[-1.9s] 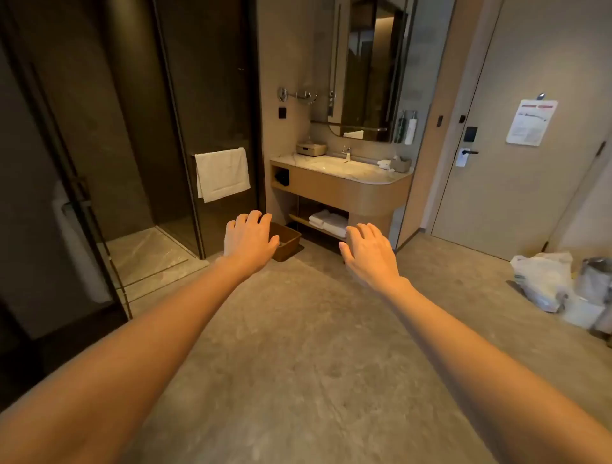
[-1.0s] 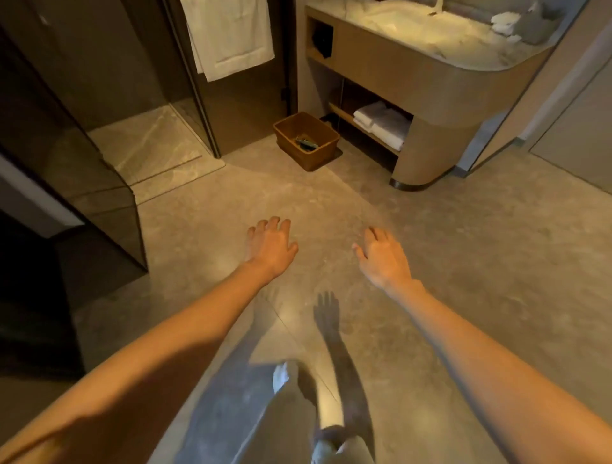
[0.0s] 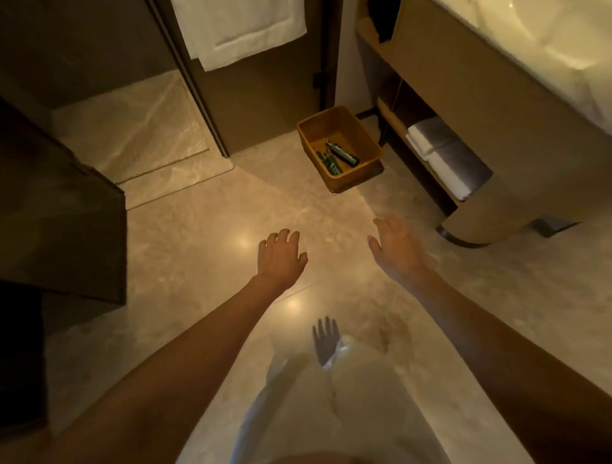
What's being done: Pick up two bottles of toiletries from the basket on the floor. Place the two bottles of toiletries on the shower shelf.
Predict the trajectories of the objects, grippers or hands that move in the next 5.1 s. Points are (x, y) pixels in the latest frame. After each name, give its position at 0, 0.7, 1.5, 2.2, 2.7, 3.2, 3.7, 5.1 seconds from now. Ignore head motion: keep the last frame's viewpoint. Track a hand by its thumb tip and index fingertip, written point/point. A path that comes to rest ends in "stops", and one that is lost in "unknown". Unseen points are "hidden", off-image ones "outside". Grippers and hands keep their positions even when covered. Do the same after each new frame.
green body cleanser pump bottle: (326, 163) (326, 163) (326, 163) (326, 163) (323, 158) (325, 142) (309, 94) (77, 6)
green shampoo pump bottle: (334, 165) (334, 165) (334, 165) (334, 165) (335, 161) (336, 156) (338, 102) outside
left hand: (304, 251)/(295, 233) (314, 135)/(306, 130) (335, 103)/(325, 102) (330, 157)/(321, 153) (332, 164)/(319, 158) (333, 147)/(321, 139) (318, 98)/(302, 88) (101, 11)/outside
right hand: (370, 235)/(377, 220) (359, 129)/(362, 129) (349, 91)/(346, 89) (341, 154)/(341, 149) (337, 164)/(339, 158) (331, 161)/(336, 160) (333, 109)/(334, 104) (119, 2)/outside

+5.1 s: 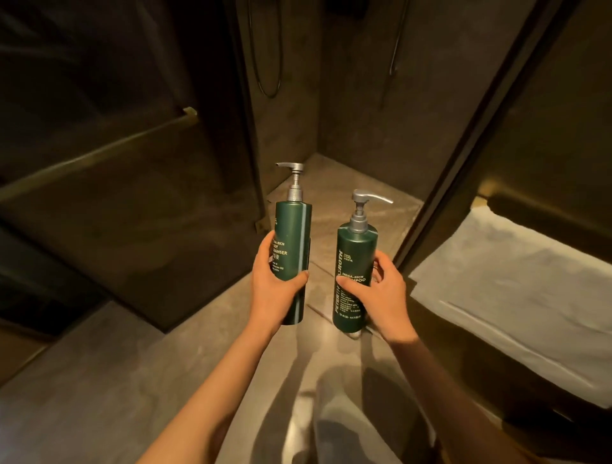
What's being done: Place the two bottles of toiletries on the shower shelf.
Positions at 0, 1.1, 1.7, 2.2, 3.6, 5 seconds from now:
green body cleanser pump bottle: (291, 254) outside outside outside outside hidden
green shampoo pump bottle: (354, 271) (333, 26) outside outside outside hidden
left hand: (308, 273)/(278, 229) (306, 33)/(283, 3) outside outside outside (290, 87)/(281, 90)
right hand: (339, 281)/(359, 251) (322, 27)/(336, 8) outside outside outside (281, 67)/(270, 73)

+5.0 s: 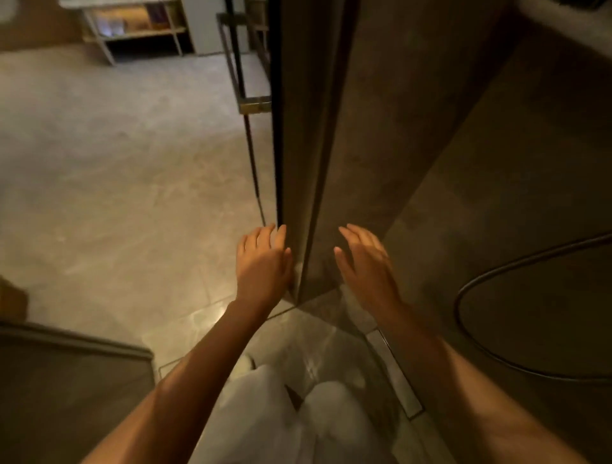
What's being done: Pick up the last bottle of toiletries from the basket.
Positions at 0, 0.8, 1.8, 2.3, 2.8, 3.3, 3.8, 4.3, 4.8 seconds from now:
left hand: (286, 252)/(280, 232) (107, 259)/(98, 249) (24, 150)/(12, 152) outside outside outside outside outside outside
right hand: (339, 247)/(341, 231) (152, 228)/(156, 216) (46, 119)/(43, 115) outside outside outside outside outside outside

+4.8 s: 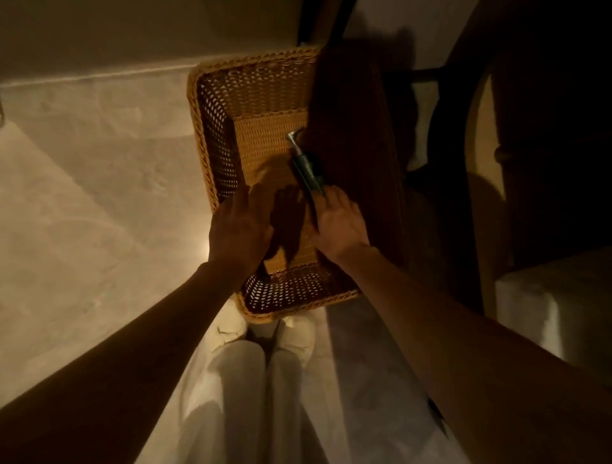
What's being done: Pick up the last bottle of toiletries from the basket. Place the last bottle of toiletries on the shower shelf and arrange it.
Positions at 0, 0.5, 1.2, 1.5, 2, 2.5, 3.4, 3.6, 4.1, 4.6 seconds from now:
green body cleanser pump bottle: (310, 178) (311, 176) (229, 72) hidden hidden hidden hidden hidden hidden hidden
left hand: (269, 225)/(264, 186) (273, 200)/(262, 175) (233, 159)/(263, 189) unknown
right hand: (308, 217)/(317, 186) (309, 193)/(325, 168) (190, 137)/(258, 24) unknown

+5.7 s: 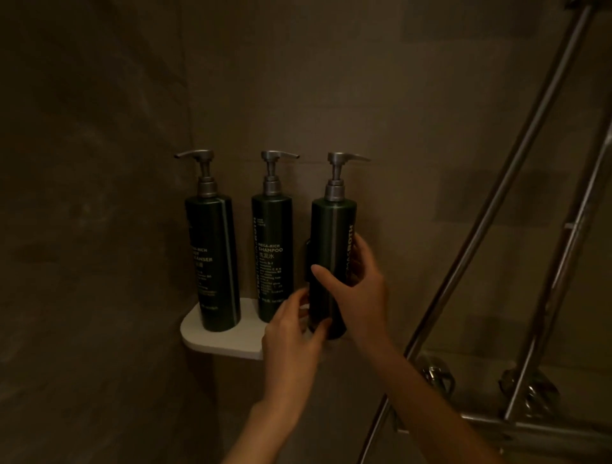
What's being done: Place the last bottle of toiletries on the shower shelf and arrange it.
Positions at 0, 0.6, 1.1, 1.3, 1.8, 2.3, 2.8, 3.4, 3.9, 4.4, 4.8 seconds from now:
green shampoo pump bottle: (273, 250) (273, 250) (273, 247) (267, 245) (252, 249) (250, 251) (252, 251) (256, 250) (249, 249) (261, 246) (264, 246)
left hand: (331, 319)/(315, 282) (273, 297)/(260, 265) (236, 272)/(184, 235) (231, 267)/(177, 235) (216, 265)/(179, 231) (222, 275)/(193, 237) (219, 280)/(190, 242) (225, 274)/(190, 241) (245, 285)/(218, 244) (270, 267)/(237, 227) (277, 270)/(243, 231)
right hand: (314, 269)/(345, 228) (308, 269)/(333, 227) (248, 274)/(287, 227) (249, 269)/(285, 224) (232, 273)/(257, 245) (228, 284)/(259, 248) (229, 286)/(267, 243) (233, 283)/(269, 245) (283, 276)/(298, 241) (298, 278)/(334, 249) (300, 274)/(339, 244)

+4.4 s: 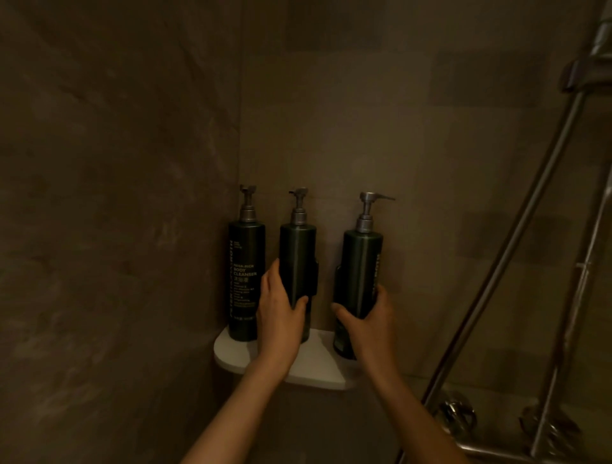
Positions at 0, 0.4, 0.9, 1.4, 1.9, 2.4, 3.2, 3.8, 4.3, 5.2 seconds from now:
left hand: (305, 294)/(277, 254) (311, 297)/(281, 259) (310, 303)/(282, 264) (309, 306)/(281, 267) (311, 306)/(284, 267) (312, 307)/(285, 267) (304, 298)/(276, 263) (263, 299)/(227, 268) (264, 297)/(232, 267) (265, 295)/(237, 266)
right hand: (330, 305)/(363, 279) (334, 301)/(367, 275) (335, 312)/(363, 276) (333, 309)/(369, 278) (337, 308)/(368, 278) (337, 308)/(369, 278) (345, 296)/(387, 264) (288, 306)/(325, 272) stops

